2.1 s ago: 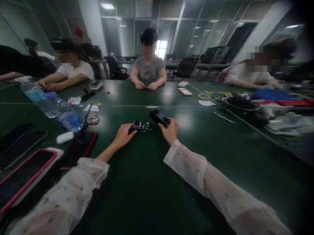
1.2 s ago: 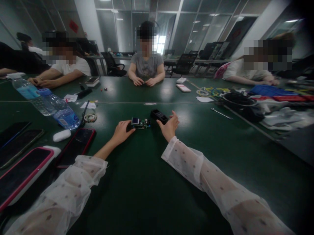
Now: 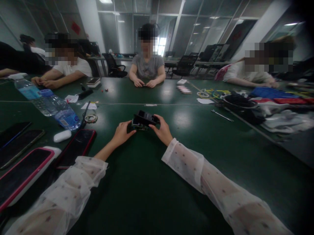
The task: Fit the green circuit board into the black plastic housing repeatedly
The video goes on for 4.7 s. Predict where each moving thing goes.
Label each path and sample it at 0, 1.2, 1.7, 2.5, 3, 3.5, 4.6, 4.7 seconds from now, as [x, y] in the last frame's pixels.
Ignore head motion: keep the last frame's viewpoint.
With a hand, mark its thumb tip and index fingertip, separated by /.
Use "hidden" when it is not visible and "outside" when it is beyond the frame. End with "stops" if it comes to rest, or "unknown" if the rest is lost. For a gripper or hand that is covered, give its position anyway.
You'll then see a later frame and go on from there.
black plastic housing: [147, 119] [141, 128] [141, 128] [142, 128] [142, 128] [141, 126] [143, 123] [143, 123]
left hand: [135, 131]/[132, 121] [133, 125]/[133, 121] [135, 127]/[133, 121] [132, 124]/[133, 122] [131, 123]/[132, 122] [132, 123]/[131, 119] [133, 125]/[131, 122] [134, 125]/[131, 122]
right hand: [150, 125]/[153, 115] [145, 134]/[145, 124] [146, 134]/[145, 123] [146, 134]/[145, 123] [146, 134]/[145, 123] [146, 131]/[145, 121] [147, 129]/[147, 118] [147, 129]/[147, 118]

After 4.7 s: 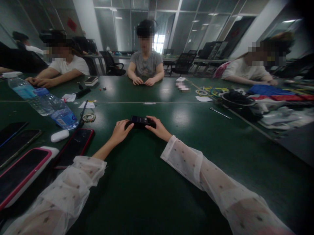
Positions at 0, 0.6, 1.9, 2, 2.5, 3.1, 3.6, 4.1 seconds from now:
black plastic housing: [142, 122] [143, 122] [165, 119] [166, 118] [165, 119] [144, 116] [140, 122] [141, 123]
left hand: [133, 124]/[130, 121] [133, 124]/[131, 121] [131, 126]/[131, 123] [131, 126]/[131, 123] [130, 127]/[131, 123] [128, 127]/[132, 123] [127, 126]/[128, 118] [129, 122]/[129, 118]
right hand: [146, 127]/[146, 117] [147, 128]/[146, 118] [165, 123]/[173, 116] [165, 123]/[174, 115] [166, 124]/[171, 117] [149, 122]/[153, 111] [146, 127]/[146, 115] [145, 129]/[145, 120]

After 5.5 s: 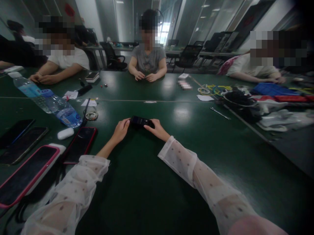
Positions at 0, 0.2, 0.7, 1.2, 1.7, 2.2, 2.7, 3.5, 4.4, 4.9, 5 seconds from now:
black plastic housing: [142, 123] [141, 122] [143, 122] [144, 121] [144, 122] [145, 121] [147, 117] [163, 115] stops
left hand: [128, 121]/[130, 118] [129, 123]/[130, 119] [130, 128]/[132, 122] stops
right hand: [145, 127]/[147, 123] [145, 126]/[146, 120] [146, 127]/[149, 118] [146, 127]/[148, 118] [146, 126]/[149, 117] [147, 125]/[150, 117] [149, 122]/[154, 114] [163, 120]/[170, 116] stops

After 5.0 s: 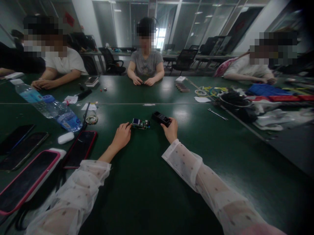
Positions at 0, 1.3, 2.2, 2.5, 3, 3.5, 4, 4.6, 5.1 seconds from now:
black plastic housing: [161, 119] [144, 123] [143, 126] stops
right hand: [163, 124]/[168, 118] [148, 128]/[150, 117] [148, 131]/[148, 121] [148, 132]/[148, 123] stops

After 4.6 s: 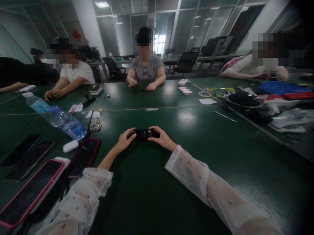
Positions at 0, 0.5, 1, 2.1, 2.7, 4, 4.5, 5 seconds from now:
black plastic housing: [145, 134] [145, 134] [146, 134] [146, 132] [145, 133] [153, 126] [166, 124] [163, 127]
left hand: [135, 135]/[135, 128] [135, 134]/[135, 129] [134, 133]/[136, 128] [133, 132]/[135, 129] [130, 131]/[132, 128] [130, 132]/[131, 127] [130, 136]/[130, 136] [132, 138]/[132, 138]
right hand: [149, 140]/[149, 130] [149, 139]/[149, 129] [149, 139]/[149, 130] [149, 138]/[151, 127] [149, 138]/[150, 129] [154, 131]/[158, 123] [166, 129]/[172, 123] [163, 132]/[169, 124]

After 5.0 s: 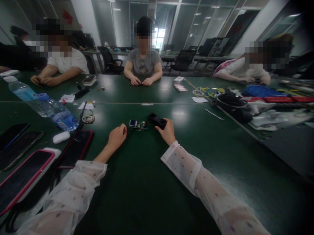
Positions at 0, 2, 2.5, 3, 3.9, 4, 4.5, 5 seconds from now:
black plastic housing: [157, 121] [157, 121] [157, 121] [157, 121] [156, 121] [157, 120] [144, 120] [140, 125]
right hand: [156, 126]/[163, 119] [156, 125]/[163, 119] [156, 125]/[163, 119] [156, 125]/[163, 119] [158, 125]/[162, 119] [158, 124]/[163, 118] [146, 126]/[150, 116] [144, 129]/[145, 119]

